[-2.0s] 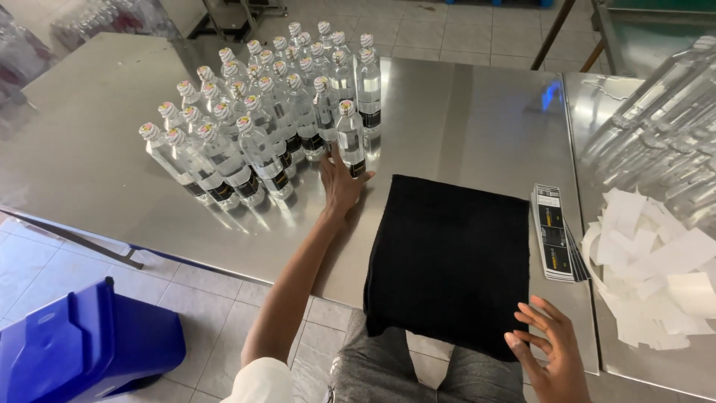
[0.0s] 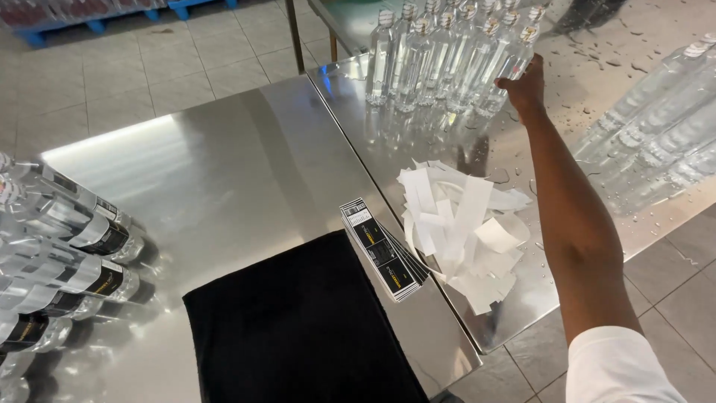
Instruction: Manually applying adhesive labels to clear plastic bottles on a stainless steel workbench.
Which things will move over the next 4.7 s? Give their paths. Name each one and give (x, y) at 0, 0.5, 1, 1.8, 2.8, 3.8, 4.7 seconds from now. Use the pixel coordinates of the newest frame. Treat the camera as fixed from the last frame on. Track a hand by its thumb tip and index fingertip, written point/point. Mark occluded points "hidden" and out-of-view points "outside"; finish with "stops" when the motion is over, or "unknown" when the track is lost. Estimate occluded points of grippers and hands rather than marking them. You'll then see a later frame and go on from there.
clear plastic bottle: (509, 67) (484, 84) (329, 291) (311, 354) (300, 369) (272, 396) (268, 389)
black adhesive label: (378, 250) (378, 250) (378, 250) (378, 250) (378, 250) (368, 255) outside
right hand: (496, 78)/(532, 52) (464, 105)/(500, 67) (317, 340)/(317, 274) (272, 365)/(297, 339) (303, 398)/(300, 347) (395, 305)/(386, 291) outside/(390, 386)

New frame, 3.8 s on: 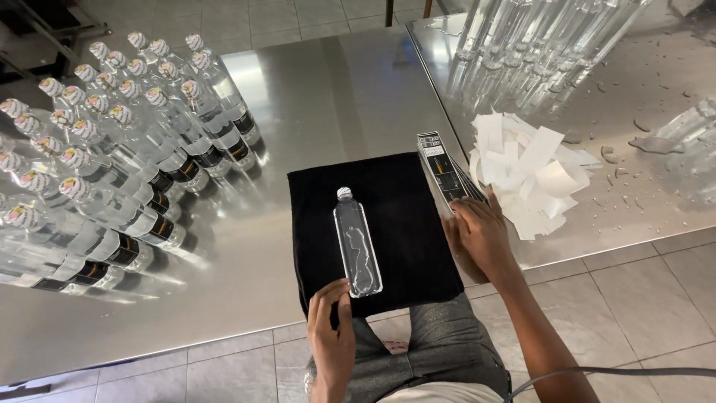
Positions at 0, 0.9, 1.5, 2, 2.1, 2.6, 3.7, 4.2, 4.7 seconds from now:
black adhesive label: (443, 174) (385, 247) (409, 279) (418, 286) (421, 282) (391, 283) (442, 286) (529, 234) (703, 260)
white label backing paper: hidden (383, 248) (408, 280) (418, 286) (421, 283) (390, 281) (441, 290) (452, 201) (530, 141)
left hand: (344, 299)/(350, 288) (352, 261)/(353, 258) (386, 282)/(391, 275) (394, 282)/(397, 276) (393, 281)/(395, 276) (359, 268)/(364, 263) (437, 292)/(437, 271) (427, 177)/(437, 178) (548, 148)/(547, 137)
right hand: (457, 215)/(452, 202) (450, 258)/(454, 240) (398, 283)/(393, 261) (417, 274)/(414, 263) (427, 268)/(425, 259) (450, 270)/(441, 258) (445, 285)/(441, 283) (566, 259)/(564, 254) outside/(712, 270)

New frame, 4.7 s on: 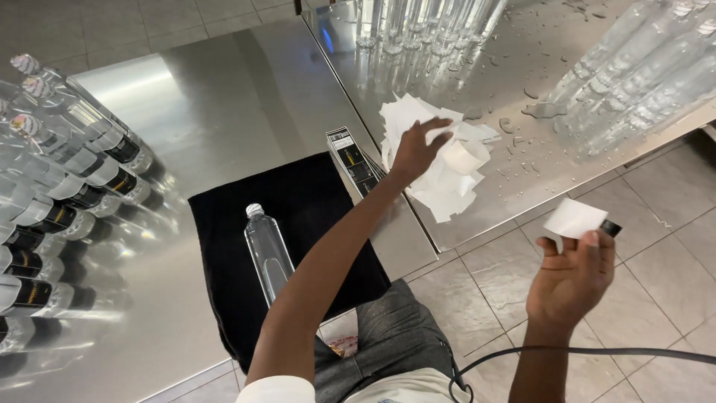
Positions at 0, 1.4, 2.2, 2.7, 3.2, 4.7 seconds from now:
clear plastic bottle: (270, 255) (270, 255) (270, 255) (270, 255) (270, 255) (243, 292)
black adhesive label: (581, 221) (303, 248) (279, 289) (282, 289) (281, 289) (283, 307)
left hand: (447, 131)/(446, 119) (282, 307)/(267, 297) (265, 303)/(270, 313) (270, 309)/(272, 313) (268, 306)/(270, 313) (211, 294)/(183, 265)
right hand: (597, 237)/(589, 227) (326, 247)/(327, 242) (299, 271)/(307, 276) (302, 271)/(308, 271) (302, 272)/(309, 273) (307, 326)/(304, 246)

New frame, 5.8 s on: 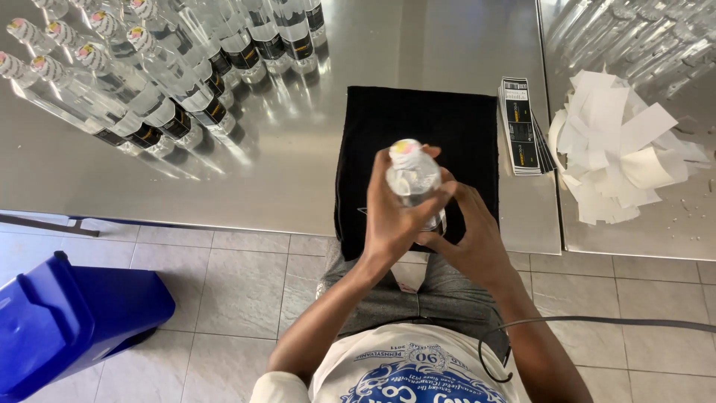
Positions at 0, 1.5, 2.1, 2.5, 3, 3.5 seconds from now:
clear plastic bottle: (415, 185) (446, 282) (423, 225) (282, 113) (233, 58) (213, 58)
black adhesive label: (416, 219) (406, 223) (383, 218) (285, 140) (245, 80) (238, 89)
left hand: (459, 190)/(419, 145) (435, 221)/(417, 223) (402, 221)/(382, 186) (308, 133)/(264, 120) (270, 87)/(217, 85) (244, 92)/(251, 121)
right hand: (415, 236)/(444, 173) (443, 308)/(446, 273) (398, 255)/(408, 185) (386, 225)/(405, 152) (483, 220)/(501, 169) (703, 62)/outside

